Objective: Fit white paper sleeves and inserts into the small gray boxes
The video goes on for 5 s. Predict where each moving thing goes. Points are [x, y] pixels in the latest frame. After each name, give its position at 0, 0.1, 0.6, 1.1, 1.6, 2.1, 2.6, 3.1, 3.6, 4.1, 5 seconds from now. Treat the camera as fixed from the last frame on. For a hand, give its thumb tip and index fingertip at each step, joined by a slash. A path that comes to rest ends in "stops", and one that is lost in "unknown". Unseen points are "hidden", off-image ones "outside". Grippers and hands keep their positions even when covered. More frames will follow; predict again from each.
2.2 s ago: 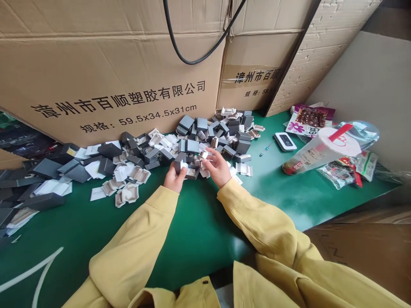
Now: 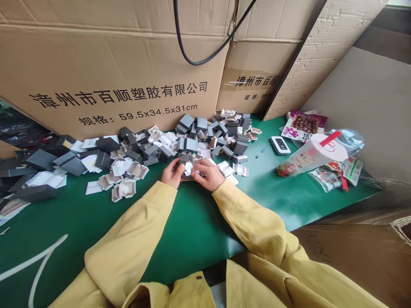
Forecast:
white paper insert: [189, 169] [188, 169] [192, 167] [195, 170] [196, 173] [194, 173] [194, 169] [189, 170] [190, 168] [190, 169] [195, 175]
left hand: [184, 164]/[185, 158] [184, 164]/[185, 158] [184, 165]/[183, 155] [188, 169]/[188, 156] [189, 168]/[189, 158] [187, 167]/[188, 158] [190, 170]/[187, 157] [185, 167]/[183, 157] [186, 167]/[185, 157] [187, 167]/[184, 158] [190, 170]/[188, 160]
right hand: [192, 174]/[192, 175] [192, 173]/[191, 174] [200, 164]/[197, 161] [193, 174]/[192, 169] [193, 176]/[190, 173] [191, 177]/[189, 173] [188, 174]/[188, 164] [195, 167]/[193, 163] [196, 168]/[194, 157] [197, 168]/[195, 155] [196, 169]/[193, 169]

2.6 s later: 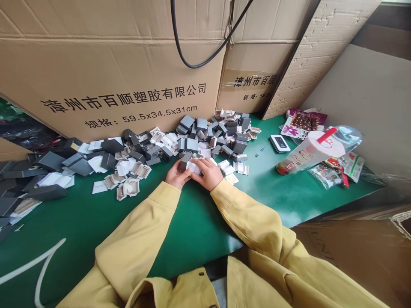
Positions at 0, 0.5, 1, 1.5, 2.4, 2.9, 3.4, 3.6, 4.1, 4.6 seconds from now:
white paper insert: [194, 168] [189, 169] [191, 166] [191, 167] [195, 173] [196, 176] [197, 169] [198, 170] [198, 171] hidden
right hand: [189, 173]/[188, 163] [195, 165]/[193, 162] [196, 167]/[194, 156] [197, 166]/[195, 154] [196, 168]/[194, 168] [193, 171]/[194, 171] [192, 171]/[193, 166] [195, 172]/[194, 168] [194, 173]/[192, 171] [192, 172]/[192, 171]

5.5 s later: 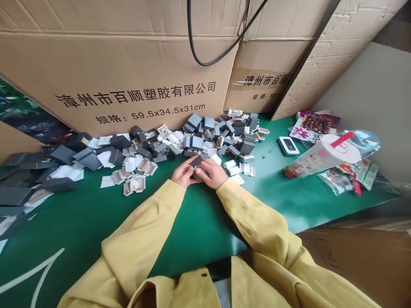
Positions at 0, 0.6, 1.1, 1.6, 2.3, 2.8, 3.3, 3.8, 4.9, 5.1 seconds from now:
small gray hinged box: [197, 165] [197, 169] [195, 165] [196, 167] [194, 167] [195, 166] [188, 167] [192, 169] [198, 188] [198, 188]
white paper insert: hidden [197, 170] hidden hidden [196, 174] [195, 172] [191, 171] [196, 177] [198, 185] [198, 185]
left hand: [194, 167]/[196, 157] [191, 165]/[193, 156] [193, 165]/[195, 157] [194, 167]/[195, 155] [193, 166]/[195, 156] [193, 165]/[195, 157] [194, 168]/[190, 154] [196, 167]/[190, 158] [198, 171]/[196, 167] [197, 169]/[195, 164]
right hand: [196, 171]/[196, 171] [198, 169]/[195, 166] [198, 170]/[195, 167] [198, 170]/[197, 172] [196, 171]/[195, 170] [197, 170]/[193, 170] [205, 163]/[201, 160] [197, 169]/[200, 168] [197, 172]/[196, 163] [200, 168]/[199, 161]

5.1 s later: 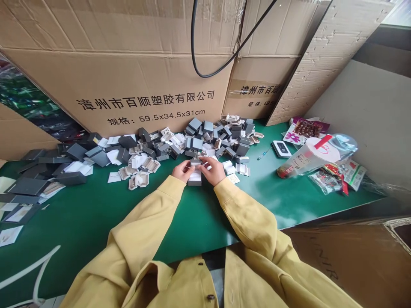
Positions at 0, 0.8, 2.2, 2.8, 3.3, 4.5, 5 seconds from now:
small gray hinged box: [195, 179] [195, 179] [194, 165] [196, 164] [196, 167] hidden hidden
small gray hinged box: hidden hidden hidden hidden hidden [218, 136] [220, 150]
left hand: [196, 167]/[195, 163] [197, 169]/[194, 170] [198, 167]/[195, 163] [199, 171]/[197, 156] [193, 167]/[197, 162] [224, 143]/[220, 126] [223, 157]/[223, 144]
right hand: [199, 166]/[198, 160] [200, 169]/[198, 161] [198, 164]/[201, 164] [200, 164]/[200, 157] [198, 165]/[194, 163] [236, 144]/[230, 141] [225, 144]/[223, 138]

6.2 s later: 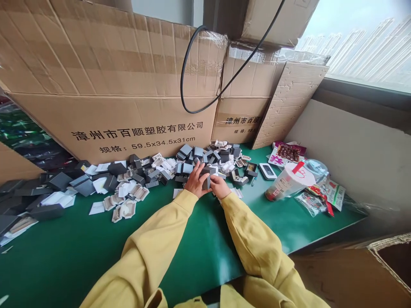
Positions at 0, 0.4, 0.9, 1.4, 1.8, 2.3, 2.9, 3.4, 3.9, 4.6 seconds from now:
small gray hinged box: [206, 179] [208, 176] [204, 172] [219, 164] hidden hidden hidden hidden hidden hidden
small gray hinged box: hidden hidden hidden hidden hidden hidden [164, 179] [170, 187] [156, 191] [146, 193]
left hand: [212, 188]/[209, 177] [216, 184]/[214, 172] [211, 175]/[207, 162] [206, 191]/[209, 177] [189, 188]/[190, 178] [161, 196]/[155, 183] [164, 197]/[168, 191] [164, 195]/[166, 188] [160, 189]/[158, 185] [148, 185]/[154, 185]
right hand: [207, 179]/[204, 182] [221, 169]/[207, 168] [225, 167]/[216, 164] [222, 155]/[225, 150] [209, 157]/[211, 146] [159, 184]/[157, 170] [173, 190]/[169, 174] [182, 190]/[177, 177] [166, 189]/[163, 182] [169, 183]/[173, 174]

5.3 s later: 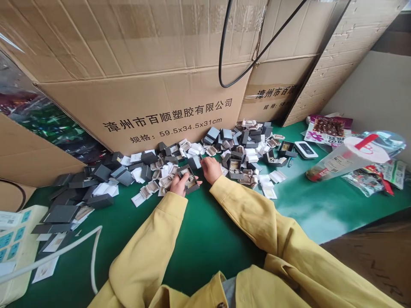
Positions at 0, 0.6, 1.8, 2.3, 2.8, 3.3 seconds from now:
small gray hinged box: [188, 179] [188, 180] [193, 190] [197, 187] stops
white paper insert: hidden [199, 163] [203, 178] [201, 183] [198, 189] [197, 188]
left hand: [190, 172]/[190, 171] [190, 173]/[190, 172] [197, 177]/[201, 176] [193, 179]/[197, 168] [198, 188]/[201, 171] [201, 192]/[202, 173]
right hand: [203, 164]/[201, 166] [205, 161]/[204, 160] [206, 171]/[204, 166] [210, 178]/[203, 174] [200, 183]/[193, 180] [200, 184]/[195, 185]

